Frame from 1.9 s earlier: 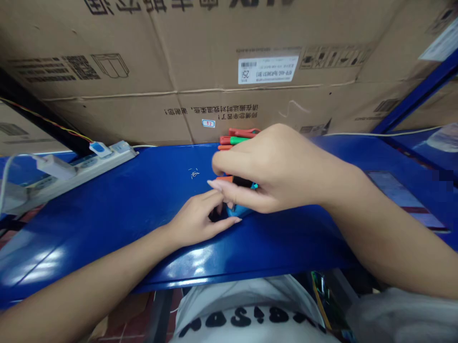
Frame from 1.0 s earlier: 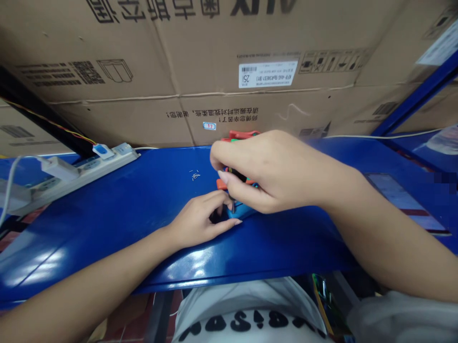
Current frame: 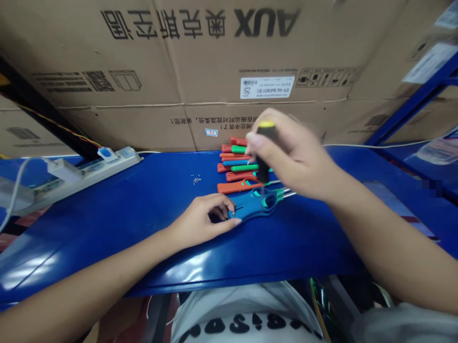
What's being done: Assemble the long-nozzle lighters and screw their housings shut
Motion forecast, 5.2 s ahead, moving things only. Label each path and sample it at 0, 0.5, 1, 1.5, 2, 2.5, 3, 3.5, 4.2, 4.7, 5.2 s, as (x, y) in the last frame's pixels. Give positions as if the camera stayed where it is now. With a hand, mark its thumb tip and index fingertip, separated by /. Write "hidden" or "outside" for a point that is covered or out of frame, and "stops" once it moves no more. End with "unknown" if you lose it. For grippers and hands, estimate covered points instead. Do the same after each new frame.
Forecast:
black and yellow screwdriver: (263, 157) (281, 185) (284, 161) (270, 134) (236, 138) (237, 155) (230, 168) (229, 172) (234, 176) (235, 172) (232, 175)
blue long-nozzle lighter: (252, 203) (254, 202) (248, 166) (249, 151) hidden hidden hidden hidden hidden hidden hidden
orange long-nozzle lighter: (240, 187) (240, 187) (240, 187) (240, 187) (244, 188) (247, 197) (240, 199) stops
left hand: (239, 222)/(233, 216) (233, 209)/(227, 213) (205, 171)/(197, 177) (209, 176)/(206, 172) (229, 196)/(228, 191) (232, 207)/(237, 194) (234, 211)/(234, 198) (234, 210)/(237, 197) (234, 210)/(239, 205) (235, 210)/(233, 202) (235, 210)/(236, 202)
right hand: (249, 139)/(254, 151) (274, 206)/(277, 195) (272, 171)/(274, 168) (256, 133)/(255, 138) (216, 141)/(220, 142) (219, 154)/(220, 149) (214, 163)/(217, 166) (220, 171)/(217, 168) (217, 179)/(226, 177) (219, 169)/(227, 167) (220, 178)/(223, 171)

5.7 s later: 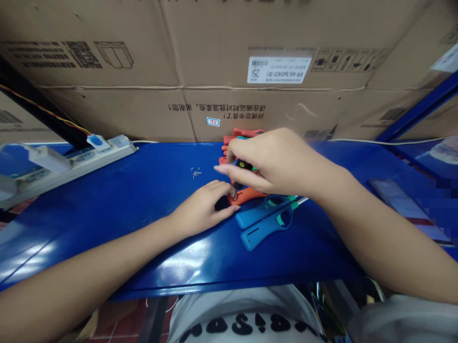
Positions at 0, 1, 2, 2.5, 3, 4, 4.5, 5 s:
black and yellow screwdriver: (244, 168) (245, 161) (235, 162) (235, 165) (234, 165) (243, 173) (241, 174) (270, 175)
right hand: (225, 167)/(232, 163) (236, 165)/(240, 156) (223, 154)/(230, 155) (228, 156)/(218, 150) (226, 160)/(222, 149) (226, 164)/(240, 164) (226, 160)/(232, 158) unknown

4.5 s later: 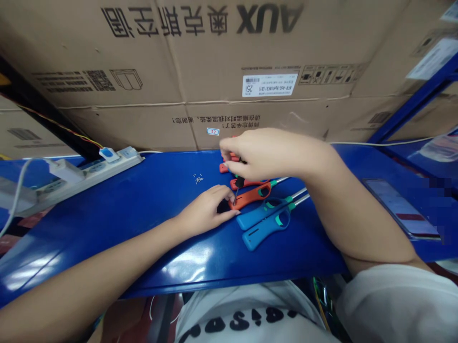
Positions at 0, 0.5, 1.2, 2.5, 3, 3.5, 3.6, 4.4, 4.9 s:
black and yellow screwdriver: (239, 177) (266, 178) (297, 179) (294, 187) (290, 189) (291, 188) (291, 188) (282, 186) (264, 151)
blue long-nozzle lighter: (259, 214) (259, 214) (259, 214) (259, 214) (253, 207) (258, 209) (258, 209) (257, 203) (252, 203)
blue long-nozzle lighter: (266, 229) (266, 229) (266, 229) (266, 229) (266, 229) (266, 229) (266, 229) (265, 218) (260, 219)
left hand: (240, 210)/(235, 206) (240, 212)/(235, 205) (236, 200)/(231, 203) (202, 170)/(191, 177) (200, 155)/(208, 163) (210, 164)/(218, 170) (224, 182)/(227, 180) (244, 229)/(267, 219) (229, 210)/(232, 199)

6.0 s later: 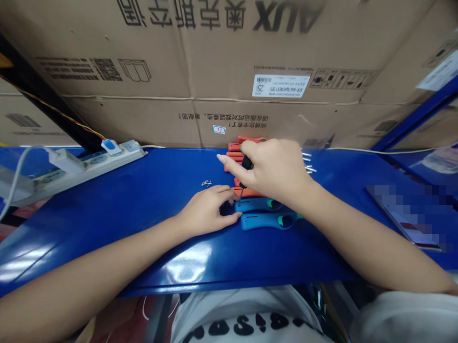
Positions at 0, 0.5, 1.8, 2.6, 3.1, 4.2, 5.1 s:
black and yellow screwdriver: (246, 166) (232, 192) (234, 175) (242, 169) stops
right hand: (222, 156)/(247, 164) (217, 195)/(218, 196) (230, 150)/(227, 170) (236, 144)/(237, 160) (237, 140)/(239, 160) (236, 143)/(238, 161) (239, 141)/(236, 165)

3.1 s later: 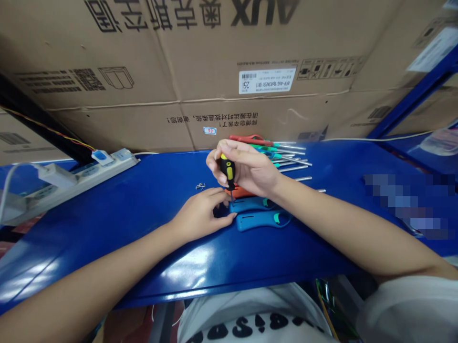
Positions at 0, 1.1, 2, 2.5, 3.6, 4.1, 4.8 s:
right hand: (219, 142)/(224, 162) (217, 144)/(222, 163) (218, 143)/(221, 168) (219, 136)/(218, 170) (213, 144)/(216, 169) (219, 140)/(213, 168) (221, 142)/(217, 166)

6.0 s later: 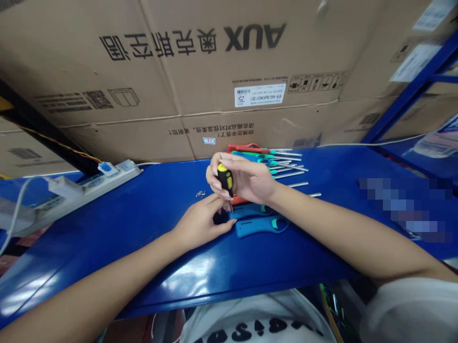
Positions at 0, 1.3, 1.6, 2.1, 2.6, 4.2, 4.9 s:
black and yellow screwdriver: (225, 180) (226, 178) (227, 177) (232, 163) (244, 178) (239, 208) (240, 206)
left hand: (232, 219)/(230, 214) (232, 220)/(230, 214) (232, 220)/(230, 214) (233, 220)/(231, 215) (233, 211)/(234, 212) (211, 185)/(205, 192) (207, 188)/(210, 184)
right hand: (221, 157)/(221, 173) (220, 150)/(219, 174) (220, 152)/(220, 178) (228, 126)/(226, 161) (242, 162)/(245, 168) (238, 185)/(240, 195) (239, 175)/(230, 204)

